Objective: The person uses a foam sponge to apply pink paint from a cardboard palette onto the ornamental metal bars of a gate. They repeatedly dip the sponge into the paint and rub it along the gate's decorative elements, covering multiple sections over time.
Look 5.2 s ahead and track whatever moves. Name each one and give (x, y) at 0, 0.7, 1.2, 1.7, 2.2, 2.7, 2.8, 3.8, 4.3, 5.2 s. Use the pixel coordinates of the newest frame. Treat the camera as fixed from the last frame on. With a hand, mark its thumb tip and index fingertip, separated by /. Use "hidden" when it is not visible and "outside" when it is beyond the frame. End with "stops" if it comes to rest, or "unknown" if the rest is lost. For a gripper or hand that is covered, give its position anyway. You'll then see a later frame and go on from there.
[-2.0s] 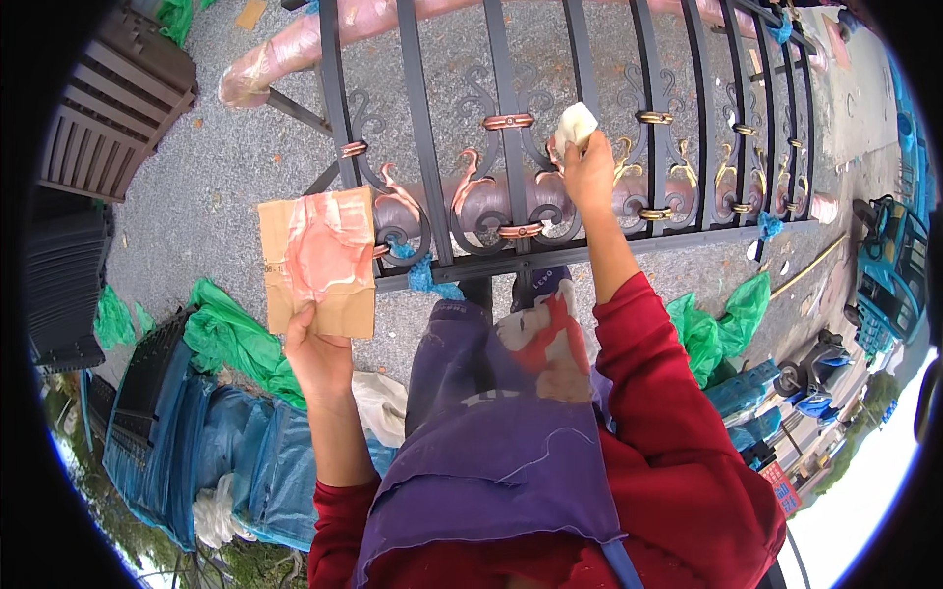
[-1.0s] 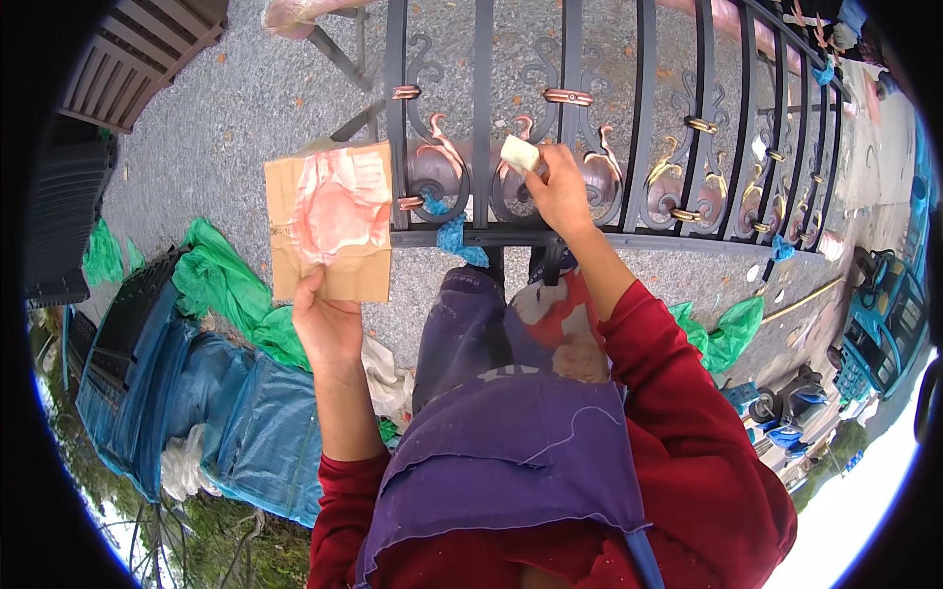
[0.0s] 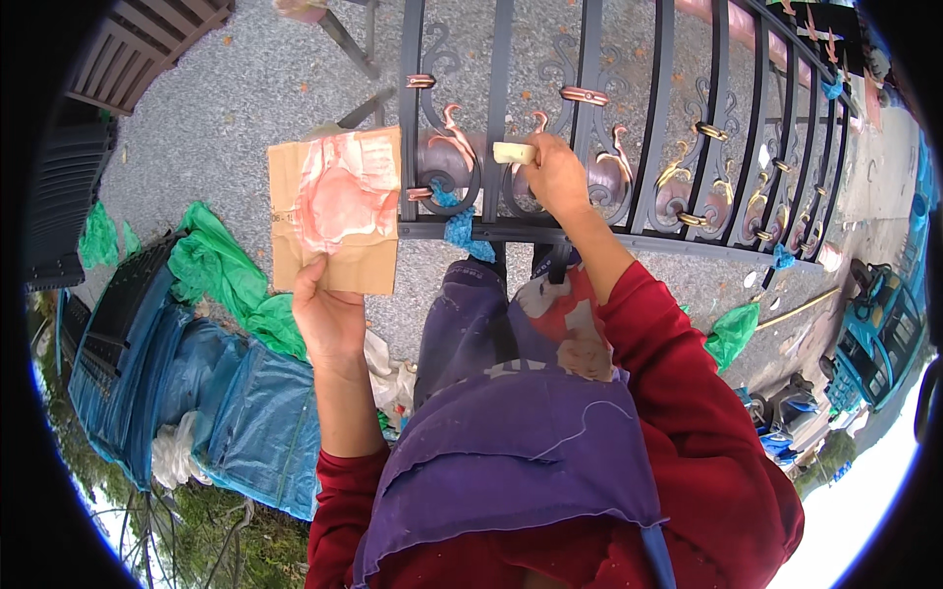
cardboard palette with pink paint: (334, 212) (338, 199) (314, 204) (308, 208) (341, 179) (415, 164) (518, 157) (657, 178) (533, 124) (525, 137)
pale yellow foam sponge: (513, 153) (525, 163) (536, 155) (454, 151) (664, 165) (685, 186) (707, 206) (684, 221) (689, 167) (667, 176)
left hand: (315, 261)/(320, 229) (314, 249)/(321, 217) (296, 256)/(303, 226) (293, 261)/(300, 228) (314, 230)/(326, 201) (381, 204)/(387, 177) (474, 187)/(473, 158) (633, 202)/(629, 184) (514, 151)/(507, 133) (501, 164)/(498, 148)
right hand: (531, 159)/(535, 144) (535, 175)/(541, 163) (533, 172)/(542, 160) (480, 165)/(486, 151) (650, 176)/(657, 174) (671, 195)/(677, 185) (693, 210)/(696, 199) (687, 234)/(697, 220) (687, 185)/(693, 172) (672, 193)/(677, 178)

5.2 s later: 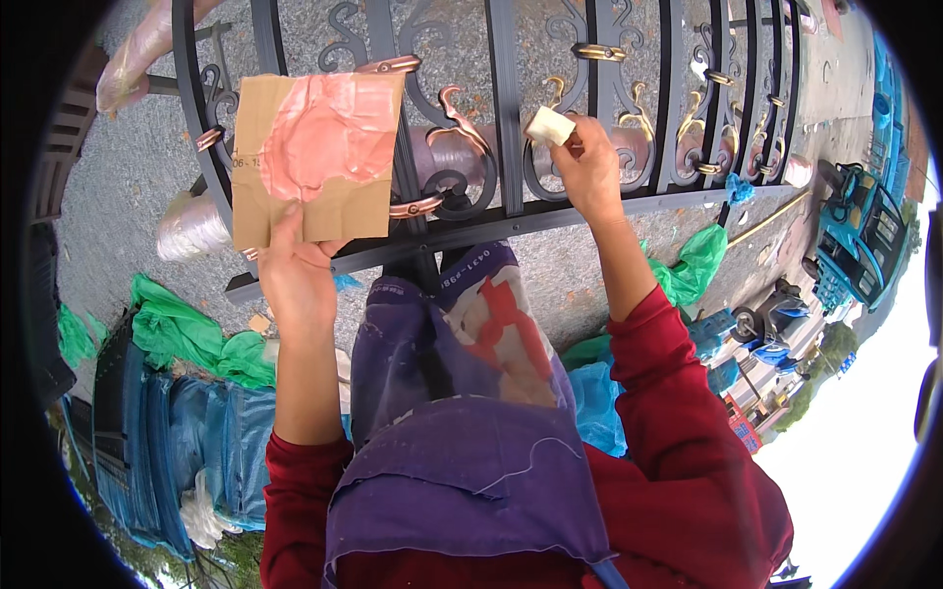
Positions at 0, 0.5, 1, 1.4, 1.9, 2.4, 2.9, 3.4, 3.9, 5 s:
cardboard palette with pink paint: (315, 159) (319, 148) (330, 144) (337, 146) (334, 154) (332, 155) (333, 151) stops
pale yellow foam sponge: (550, 127) (572, 145) (565, 160) (567, 164) (558, 167) (584, 140) (582, 150) (585, 142) (580, 135) (554, 132)
left hand: (288, 211)/(290, 185) (291, 200)/(293, 176) (299, 194)/(298, 168) (303, 197)/(302, 172) (301, 203)/(302, 177) (301, 205)/(303, 179) (301, 204)/(304, 178) (305, 197)/(305, 171) stops
right hand: (561, 147)/(565, 125) (571, 156)/(575, 137) (567, 170)/(568, 152) (574, 173)/(571, 149) (567, 175)/(563, 153) (568, 160)/(577, 152) (562, 159)/(572, 155) (564, 154)/(574, 148) (573, 147)/(586, 139) (558, 149)/(566, 132)

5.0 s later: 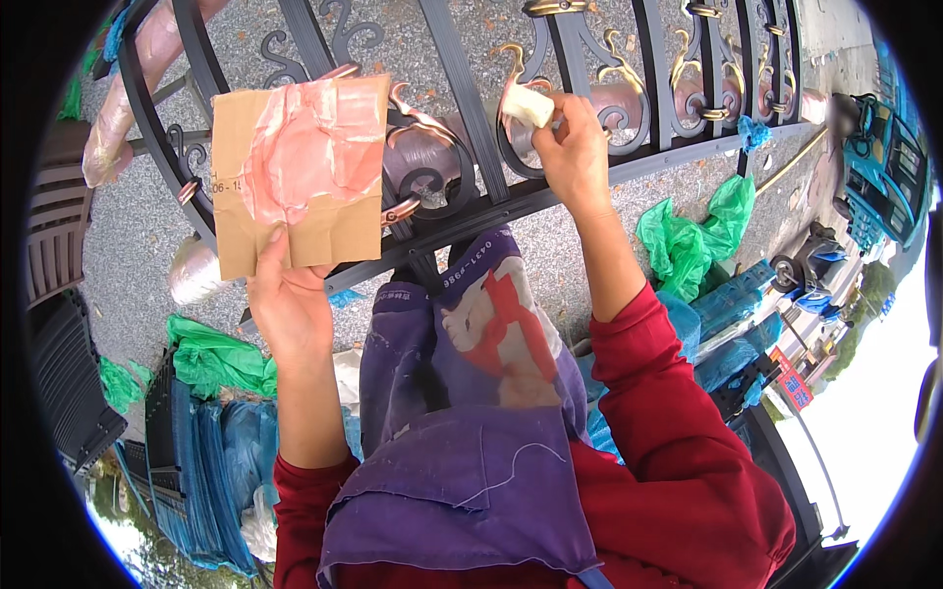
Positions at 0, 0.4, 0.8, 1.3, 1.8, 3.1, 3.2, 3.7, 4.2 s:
pale yellow foam sponge: (528, 105) (545, 85) (508, 96) (566, 100) (586, 88) (565, 76) (572, 84) (549, 81) (530, 40)
right hand: (536, 122)/(542, 101) (543, 114)/(549, 93) (529, 120)/(533, 98) (557, 127)/(568, 115) (573, 105)/(587, 107) (551, 95)/(565, 101) (553, 100)/(567, 106) (546, 104)/(556, 97) (550, 55)/(540, 33)

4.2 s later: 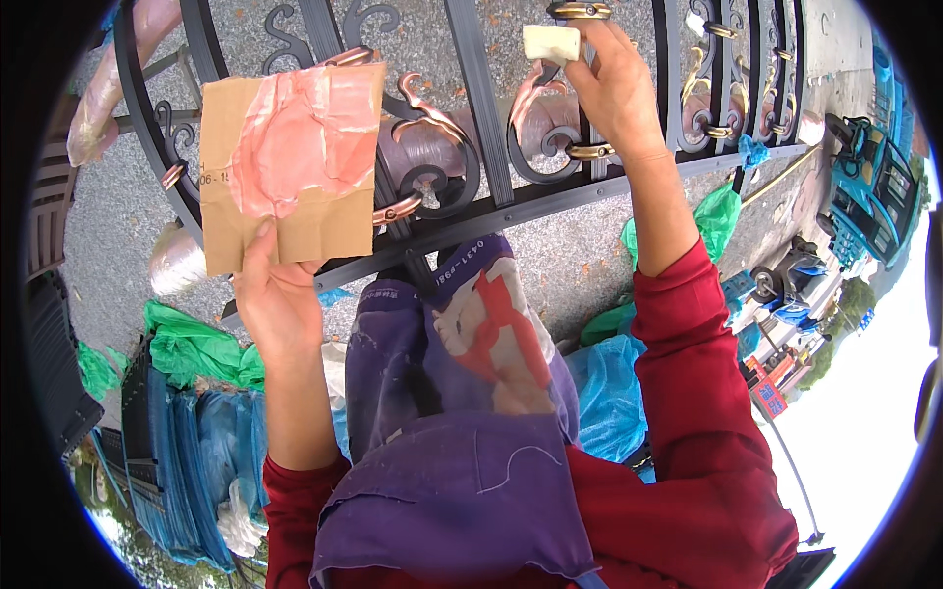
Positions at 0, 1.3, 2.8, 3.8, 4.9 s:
cardboard palette with pink paint: (290, 168) (299, 167) (292, 27) (564, 58) (527, 99)
pale yellow foam sponge: (551, 43) (561, 11) (601, 150) (673, 129) (754, 205)
left hand: (261, 230)/(266, 198) (268, 230)/(276, 198) (198, 195)/(231, 97) (456, 225)/(453, 101) (415, 228)/(427, 139)
right hand: (570, 60)/(563, 37) (561, 34)/(580, 29) (591, 183)/(593, 129) (662, 151)/(651, 128) (724, 234)/(744, 178)

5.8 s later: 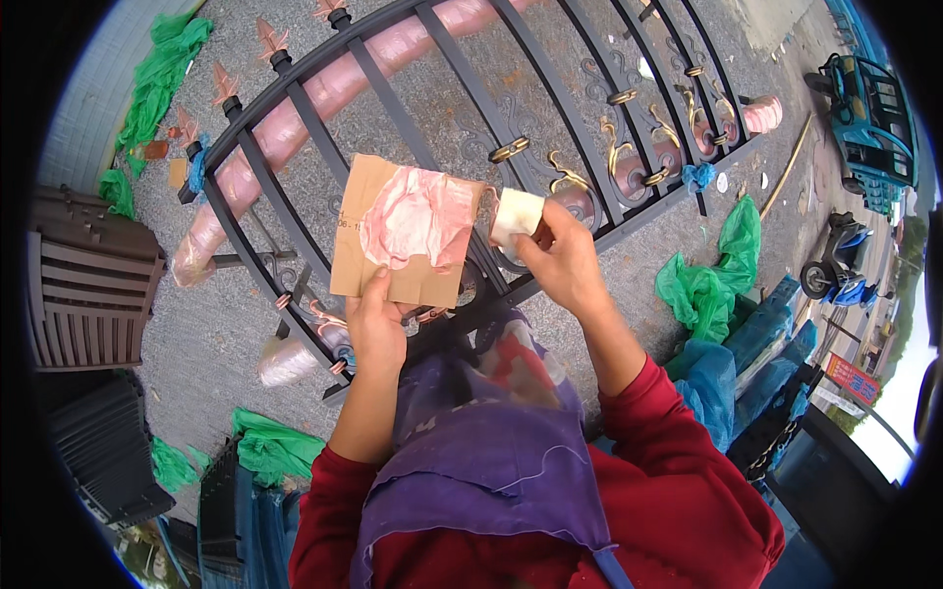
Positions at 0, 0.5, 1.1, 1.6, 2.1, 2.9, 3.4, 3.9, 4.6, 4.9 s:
cardboard palette with pink paint: (407, 231) (376, 241) (361, 245) (362, 246) (368, 239) (382, 234) (404, 228) (410, 231) (419, 235) (421, 235)
pale yellow foam sponge: (517, 218) (506, 137) (523, 136) (520, 152) (522, 147) (530, 138) (544, 118) (552, 121) (540, 126) (564, 126)
left hand: (382, 271)/(378, 247) (360, 278)/(354, 259) (343, 282)/(342, 266) (344, 281)/(343, 264) (350, 275)/(346, 259) (361, 268)/(357, 252) (381, 261)/(377, 245) (386, 264)/(387, 247) (395, 269)/(396, 252) (398, 266)/(394, 248)
right hand: (520, 237)/(526, 215) (510, 160)/(521, 145) (522, 158)/(534, 147) (521, 170)/(525, 154) (529, 167)/(532, 149) (528, 159)/(535, 143) (537, 142)/(547, 131) (539, 140)/(547, 134) (535, 147)/(546, 135) (552, 142)/(563, 132)

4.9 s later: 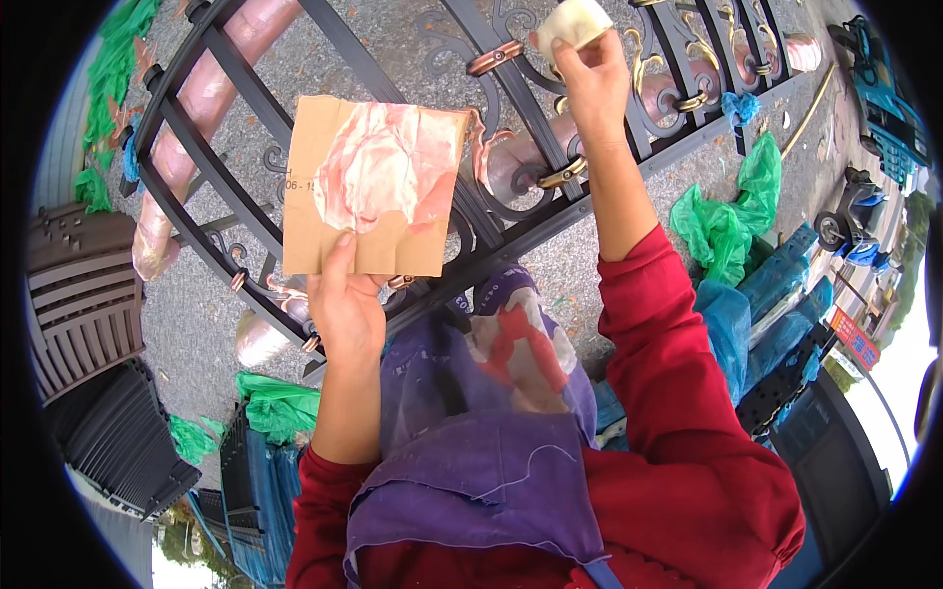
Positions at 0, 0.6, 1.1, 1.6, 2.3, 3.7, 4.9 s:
cardboard palette with pink paint: (373, 187) (422, 148) (423, 146) (391, 160) (385, 162) (358, 170) (371, 168)
pale yellow foam sponge: (572, 25) (489, 114) (563, 97) (549, 55) (534, 48) (584, 25) (547, 16)
left hand: (344, 237)/(341, 209) (395, 197)/(392, 170) (393, 199)/(390, 167) (359, 208)/(361, 182) (354, 208)/(356, 184) (330, 218)/(335, 192) (344, 215)/(342, 190)
right hand: (554, 45)/(570, 34) (501, 151)/(506, 112) (544, 133)/(559, 103) (534, 76)/(551, 66) (528, 72)/(540, 50) (560, 42)/(575, 38) (542, 30)/(550, 21)

